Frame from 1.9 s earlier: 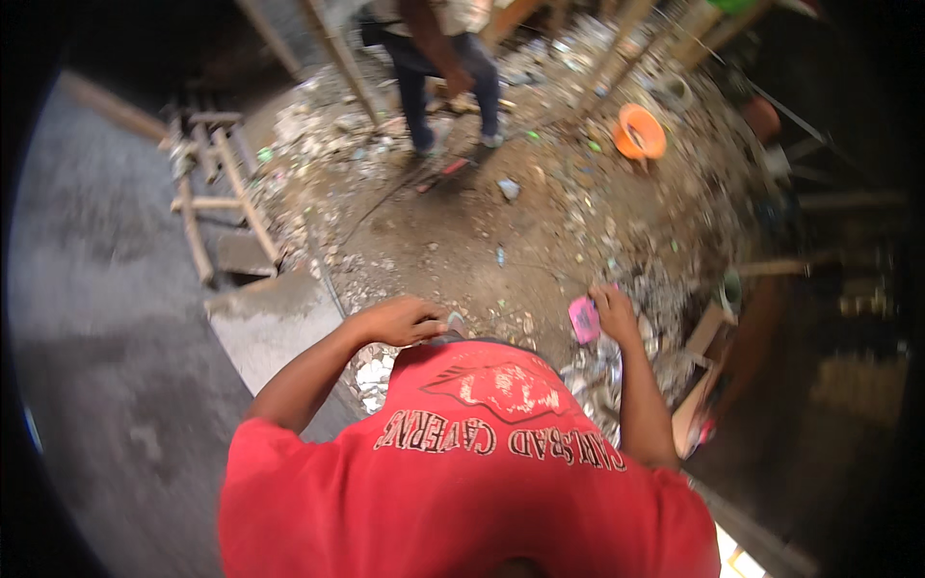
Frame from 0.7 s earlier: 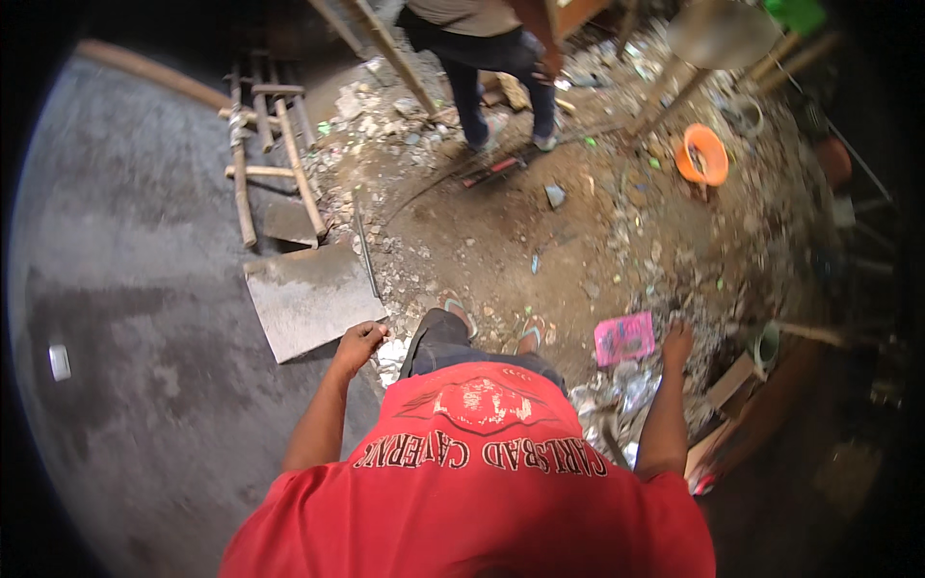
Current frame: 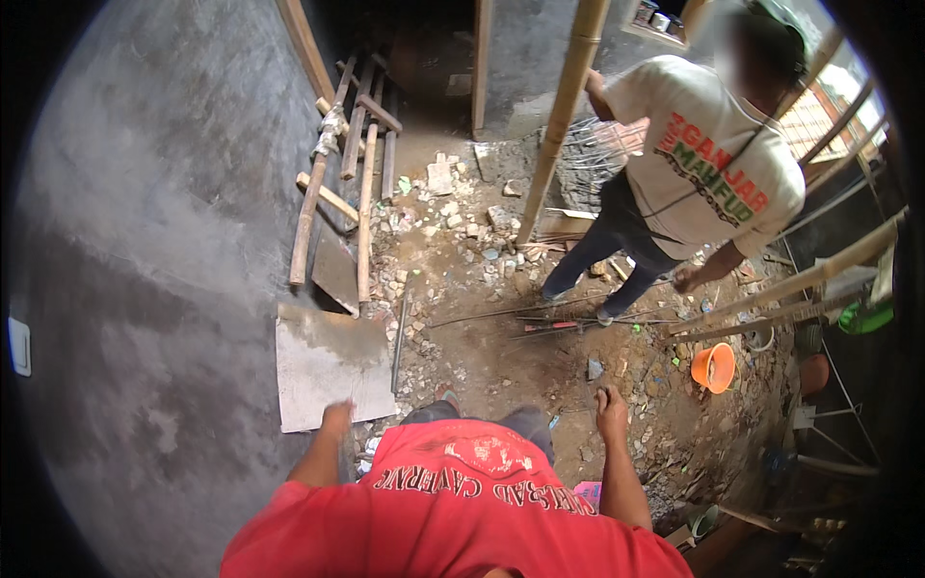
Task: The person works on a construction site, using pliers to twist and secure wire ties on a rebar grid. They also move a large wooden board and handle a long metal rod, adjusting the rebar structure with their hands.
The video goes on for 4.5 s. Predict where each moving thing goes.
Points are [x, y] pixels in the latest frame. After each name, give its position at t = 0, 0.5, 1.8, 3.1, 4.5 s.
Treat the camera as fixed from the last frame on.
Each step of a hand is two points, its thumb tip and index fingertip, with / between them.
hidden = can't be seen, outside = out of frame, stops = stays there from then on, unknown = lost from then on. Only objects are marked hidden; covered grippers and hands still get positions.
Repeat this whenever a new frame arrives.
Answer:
thin metal tie wire: hidden hidden hidden [395, 71] [452, 142]
left hand: [349, 400]/[355, 408] [341, 291]/[346, 300] [374, 98]/[371, 104] [395, 71]/[389, 72] [452, 135]/[453, 136]
right hand: [602, 391]/[603, 391] [514, 238]/[515, 240] [515, 135]/[518, 140] [450, 132]/[455, 136] [409, 212]/[412, 216]

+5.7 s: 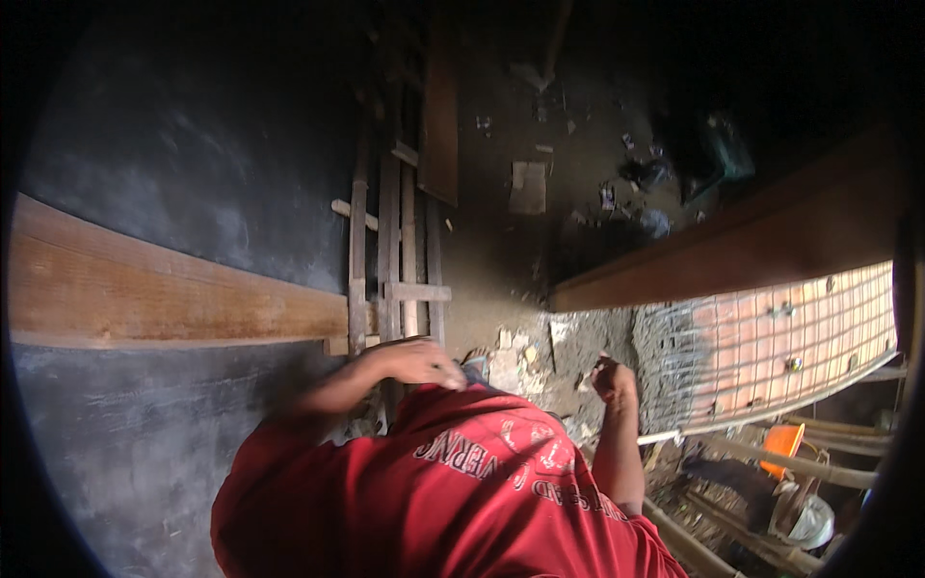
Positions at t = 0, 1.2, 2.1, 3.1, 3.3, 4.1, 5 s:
long wooden board: [439, 108] [439, 108] [446, 128] [407, 261] [411, 300] [370, 428] outside
left hand: [451, 376]/[456, 375] [381, 170]/[389, 173] [520, 160]/[519, 154] [519, 285]/[512, 265] [491, 335]/[472, 325] [413, 387]/[401, 366] [454, 481]/[438, 466]
right hand: [602, 355]/[597, 352] [427, 127]/[419, 127] [429, 119]/[419, 120] [388, 224]/[360, 236] [357, 315]/[316, 329] [330, 250]/[304, 270] [386, 398]/[354, 419]

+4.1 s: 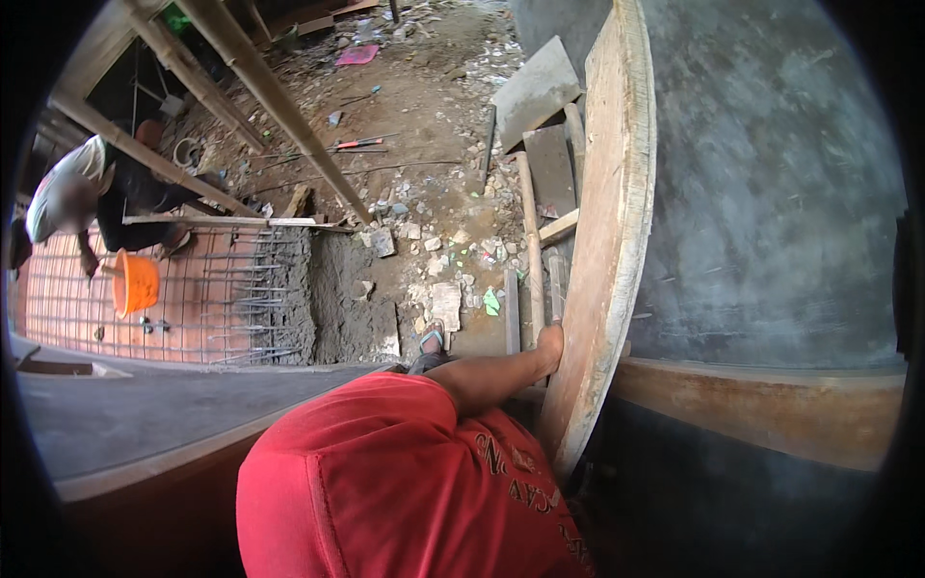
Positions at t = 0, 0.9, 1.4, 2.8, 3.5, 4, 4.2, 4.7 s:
long wooden board: [600, 275] [614, 78] [546, 42] hidden [62, 122] [149, 88] [125, 154] [159, 266]
left hand: [557, 316]/[565, 334] [529, 221]/[542, 236] [467, 103]/[503, 119] unknown
right hand: [644, 462]/[663, 439] [614, 343]/[644, 324] [699, 122]/[716, 85] unknown

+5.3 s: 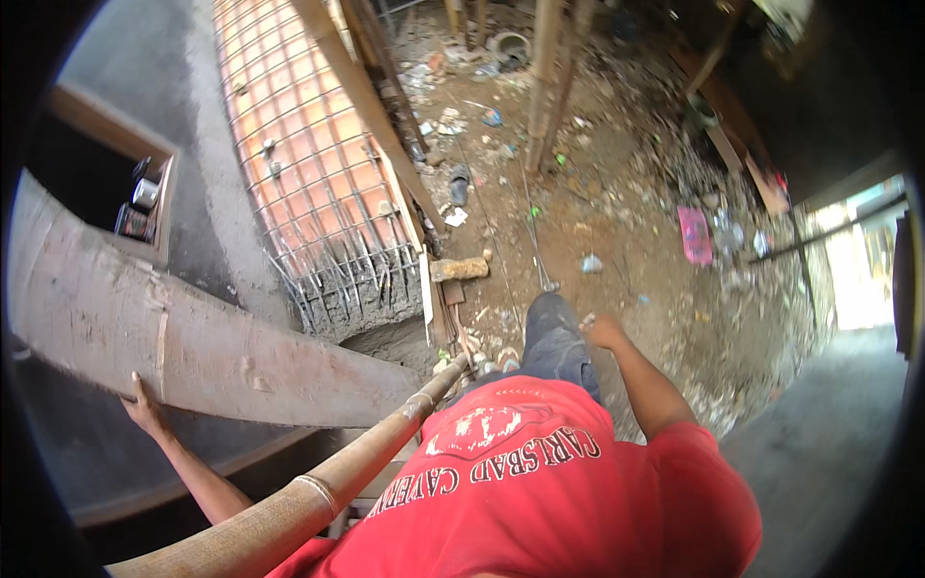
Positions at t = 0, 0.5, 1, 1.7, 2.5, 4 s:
long wooden board: [166, 340] [133, 285] [65, 238] [198, 65] [229, 10] outside
left hand: [132, 372]/[124, 372] [162, 374]/[154, 379] [178, 378]/[186, 378] [391, 348]/[396, 341] [256, 206]/[256, 216] [268, 49]/[267, 59]
right hand: [577, 327]/[583, 323] [191, 360]/[151, 347] [166, 310]/[141, 307] [238, 149]/[214, 145] [221, 164]/[211, 165] [315, 12]/outside

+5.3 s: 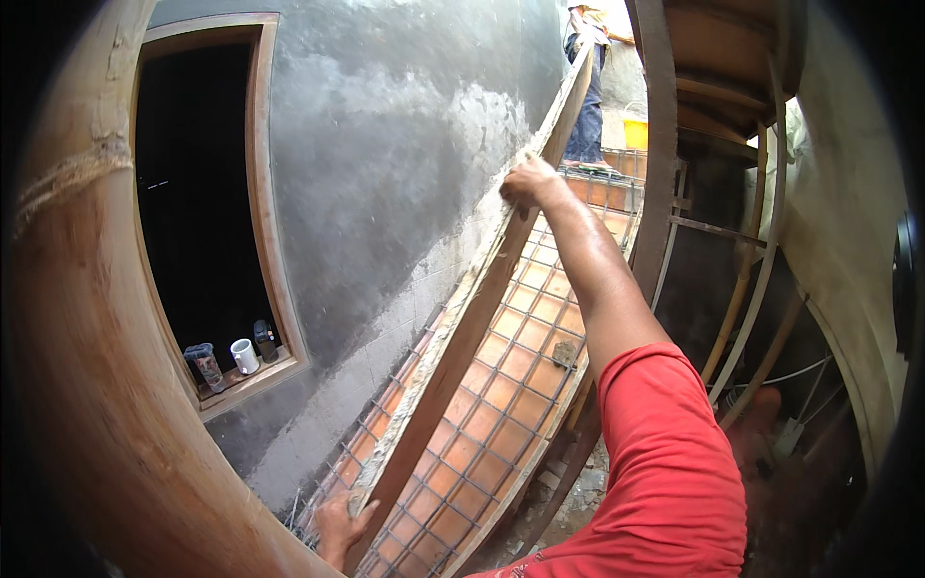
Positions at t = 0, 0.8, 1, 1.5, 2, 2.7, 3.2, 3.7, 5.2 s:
long wooden board: [484, 289] [473, 342] [493, 355] [528, 350] [528, 350] hidden hidden hidden hidden
thin metal tie wire: hidden hidden [417, 363] [379, 462] hidden hidden hidden hidden hidden
left hand: [380, 503]/[360, 493] [430, 399]/[417, 390] [439, 368]/[448, 373] [390, 468]/[404, 470] outside outside unknown
right hand: [529, 217]/[518, 200] [446, 306]/[470, 278] [462, 366]/[501, 351] [450, 456]/[455, 440] outside outside unknown

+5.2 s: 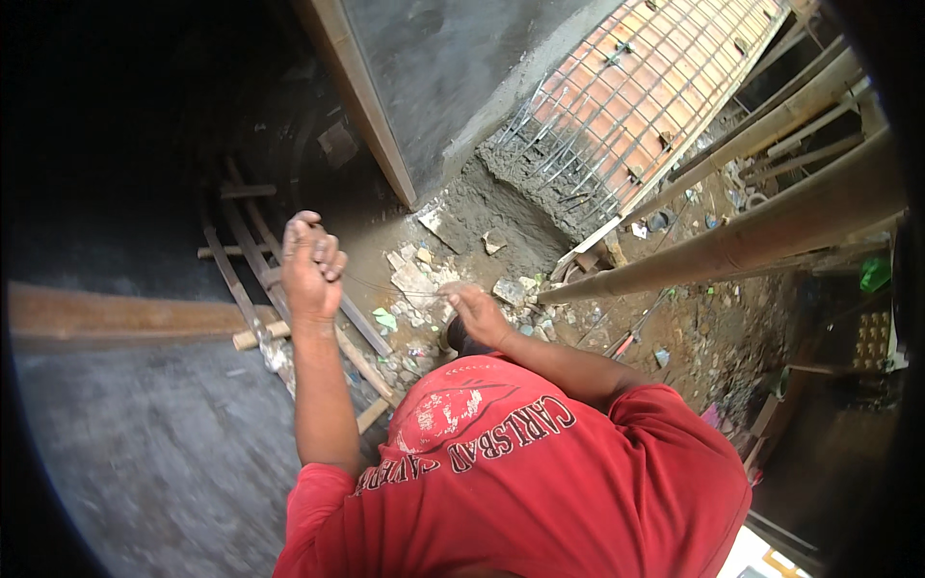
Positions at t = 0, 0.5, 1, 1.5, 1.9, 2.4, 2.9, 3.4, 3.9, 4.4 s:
thin metal tie wire: [390, 286] [316, 49] [555, 132] [554, 169] [581, 140] [587, 141] [556, 136] [571, 134] [563, 143] [544, 155]
left hand: [295, 224]/[313, 219] [323, 59]/[337, 55] [555, 123]/[558, 138] [530, 173]/[532, 188] [574, 127]/[589, 141] [589, 130]/[601, 142] [563, 121]/[565, 135] [573, 128]/[570, 140] [558, 147]/[555, 159] [540, 161]/[555, 158]
right hand: [450, 303]/[443, 297] [496, 206]/[488, 209] [577, 137]/[573, 138] [638, 155]/[634, 147] [583, 138]/[585, 144] [579, 139]/[586, 138] [547, 141]/[552, 138] [574, 133]/[581, 134] [573, 136]/[581, 136] [547, 151]/[553, 156]

